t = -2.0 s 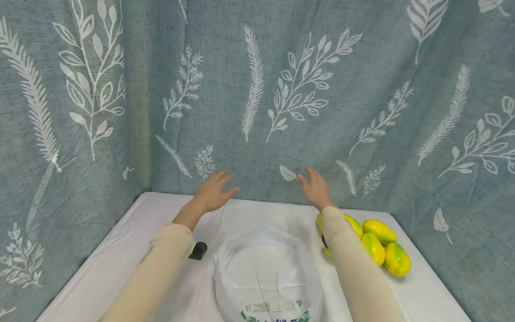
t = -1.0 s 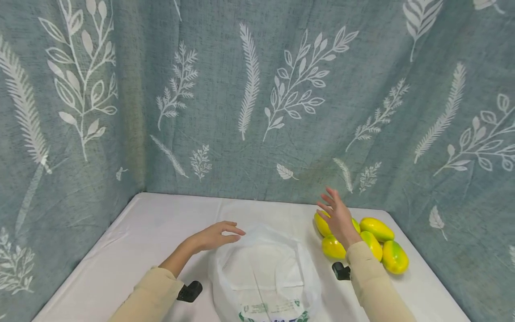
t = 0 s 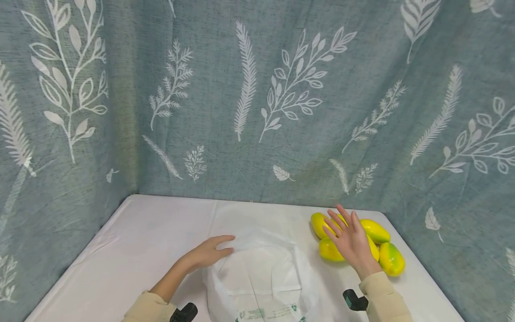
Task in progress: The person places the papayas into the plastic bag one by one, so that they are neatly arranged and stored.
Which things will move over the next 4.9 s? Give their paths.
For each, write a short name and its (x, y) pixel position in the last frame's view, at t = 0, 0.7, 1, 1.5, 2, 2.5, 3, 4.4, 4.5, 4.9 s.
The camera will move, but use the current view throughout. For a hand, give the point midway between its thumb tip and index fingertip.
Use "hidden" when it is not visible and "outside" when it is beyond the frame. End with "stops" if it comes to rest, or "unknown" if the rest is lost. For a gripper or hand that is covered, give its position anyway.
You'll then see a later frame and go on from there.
yellow-green papaya: (391, 259) (391, 259) (391, 259) (391, 259) (391, 259) (391, 259) (390, 257) (395, 244) (391, 240) (361, 230)
right hand: (332, 206) (366, 224) (377, 229) (401, 233) (415, 243) (394, 244) (387, 251) (389, 240) (384, 235) (357, 224)

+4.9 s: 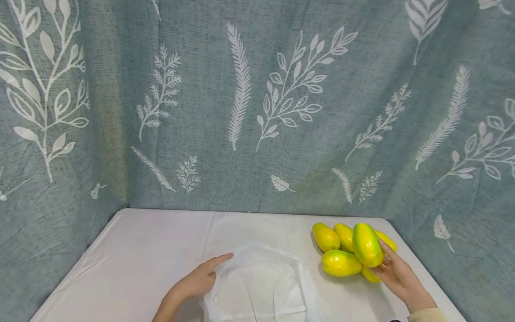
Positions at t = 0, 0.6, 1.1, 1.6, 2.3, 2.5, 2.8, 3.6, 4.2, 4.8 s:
yellow-green papaya: (368, 245) (325, 247) (294, 255) (271, 264) (258, 270) (256, 271) (246, 273) stops
right hand: (363, 237) (322, 238) (289, 244) (265, 250) (252, 257) (252, 256) (249, 258) (254, 254) (280, 241) (322, 233)

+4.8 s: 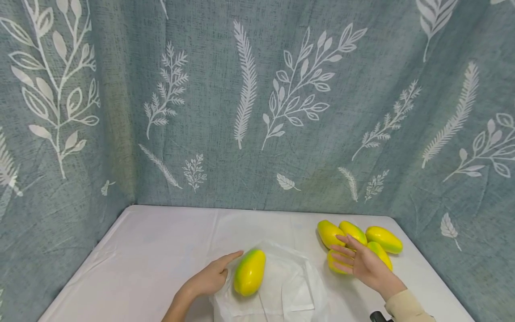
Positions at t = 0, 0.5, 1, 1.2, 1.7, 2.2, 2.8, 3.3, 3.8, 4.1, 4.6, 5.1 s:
yellow-green papaya: (381, 256) (381, 256) (381, 256) (381, 256) (381, 256) (381, 256) (379, 263) (380, 264) (385, 265) (388, 265) (382, 257) (363, 253)
right hand: (327, 232) (361, 233) (386, 242) (390, 245) (385, 253) (384, 252) (372, 251) (368, 253) (373, 257) (380, 252) (374, 244) (355, 238)

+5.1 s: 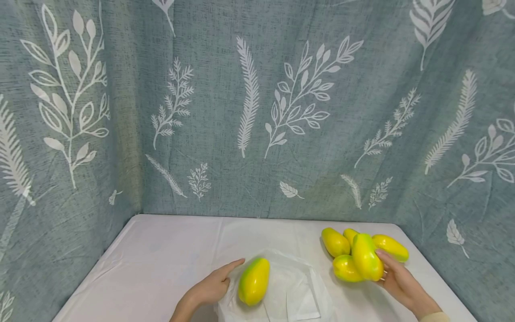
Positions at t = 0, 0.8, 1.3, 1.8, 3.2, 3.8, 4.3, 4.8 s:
yellow-green papaya: (367, 258) (332, 265) (313, 277) (297, 291) (270, 312) (256, 316) (246, 315) (242, 314)
right hand: (359, 245) (328, 253) (308, 262) (288, 274) (260, 297) (248, 304) (239, 303) (235, 302)

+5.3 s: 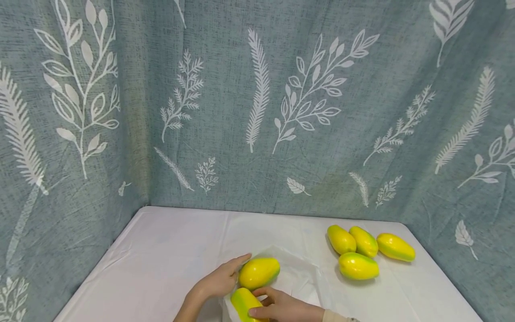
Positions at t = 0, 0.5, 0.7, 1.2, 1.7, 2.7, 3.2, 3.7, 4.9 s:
right hand: (242, 298) (262, 281) (269, 274) (300, 256) (340, 257) (361, 270) (364, 266) (354, 262) (353, 259)

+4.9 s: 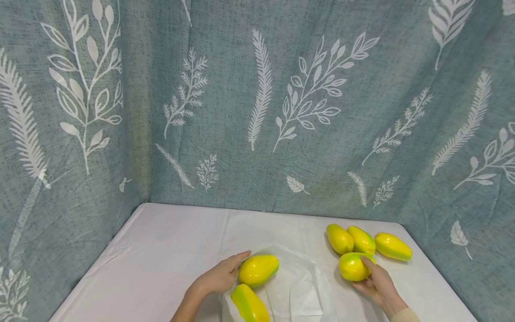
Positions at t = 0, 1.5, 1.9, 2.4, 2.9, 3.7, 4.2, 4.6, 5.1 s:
yellow-green papaya: (356, 267) (311, 267) (299, 286) (297, 305) (293, 313) (288, 316) (287, 320) outside hidden
right hand: (351, 256) (307, 249) (291, 263) (283, 282) (279, 299) (277, 303) (277, 309) (277, 317) (274, 318)

